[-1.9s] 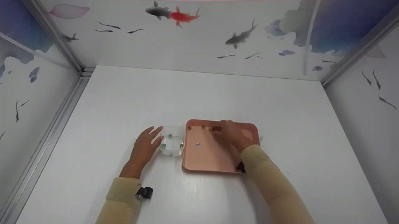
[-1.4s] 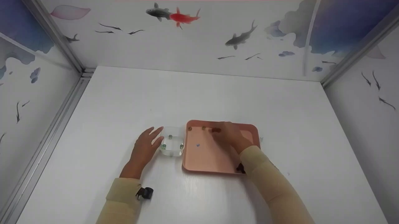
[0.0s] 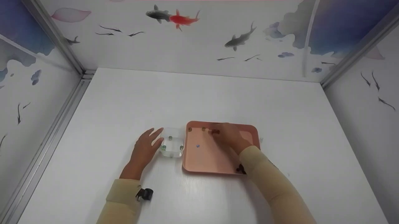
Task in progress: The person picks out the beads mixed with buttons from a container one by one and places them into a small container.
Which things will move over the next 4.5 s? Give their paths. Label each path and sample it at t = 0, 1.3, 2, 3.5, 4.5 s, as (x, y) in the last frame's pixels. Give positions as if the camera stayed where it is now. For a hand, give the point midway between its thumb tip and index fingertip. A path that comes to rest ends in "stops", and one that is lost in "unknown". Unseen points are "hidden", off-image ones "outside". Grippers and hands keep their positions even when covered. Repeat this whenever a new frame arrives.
brown glass bead: (210, 131) (212, 127) (212, 122) (207, 121) (199, 122)
right hand: (214, 131) (213, 125) (214, 120) (212, 117) (203, 118)

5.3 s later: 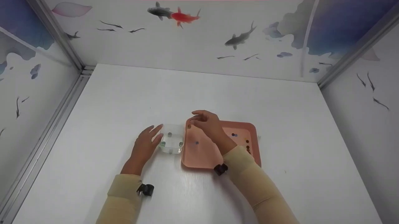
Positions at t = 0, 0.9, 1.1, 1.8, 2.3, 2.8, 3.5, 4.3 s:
brown glass bead: (190, 121) (182, 126) (180, 127) (176, 132) (174, 134) (174, 136) (170, 136) (166, 136)
right hand: (195, 118) (186, 123) (184, 125) (178, 129) (177, 132) (176, 134) (176, 136) (177, 131)

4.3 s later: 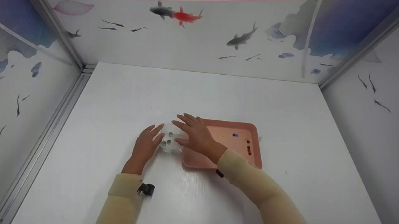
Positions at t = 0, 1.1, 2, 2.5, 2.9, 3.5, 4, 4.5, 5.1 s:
right hand: (178, 131) (191, 127) (198, 124) (202, 122) (203, 121) (205, 121) (207, 123) (206, 125) (205, 127)

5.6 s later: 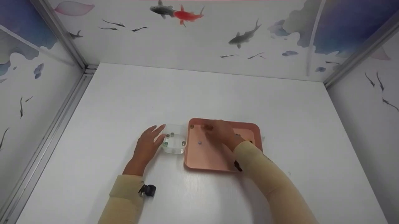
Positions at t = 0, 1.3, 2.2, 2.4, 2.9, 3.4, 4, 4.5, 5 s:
olive glass bead: (205, 126) (205, 127) (208, 123) (208, 122) (207, 120) (206, 119) (204, 119) (200, 122) (192, 125)
right hand: (205, 126) (207, 126) (209, 122) (209, 121) (208, 118) (208, 116) (208, 115) (203, 118) (195, 121)

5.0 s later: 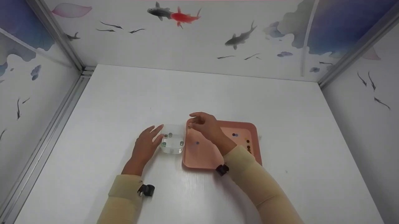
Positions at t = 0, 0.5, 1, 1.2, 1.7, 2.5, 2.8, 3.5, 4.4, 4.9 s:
olive glass bead: (190, 124) (184, 127) (179, 129) (178, 131) (175, 133) (174, 135) hidden hidden (178, 143) (178, 143)
right hand: (193, 121) (187, 124) (182, 127) (180, 128) (177, 131) (175, 135) (175, 136) (176, 134) (186, 131) (189, 128)

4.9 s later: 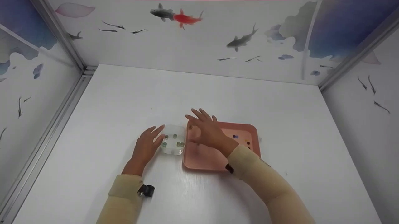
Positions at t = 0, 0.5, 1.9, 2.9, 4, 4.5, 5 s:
right hand: (190, 129) (195, 125) (200, 121) (195, 126) (192, 129) stops

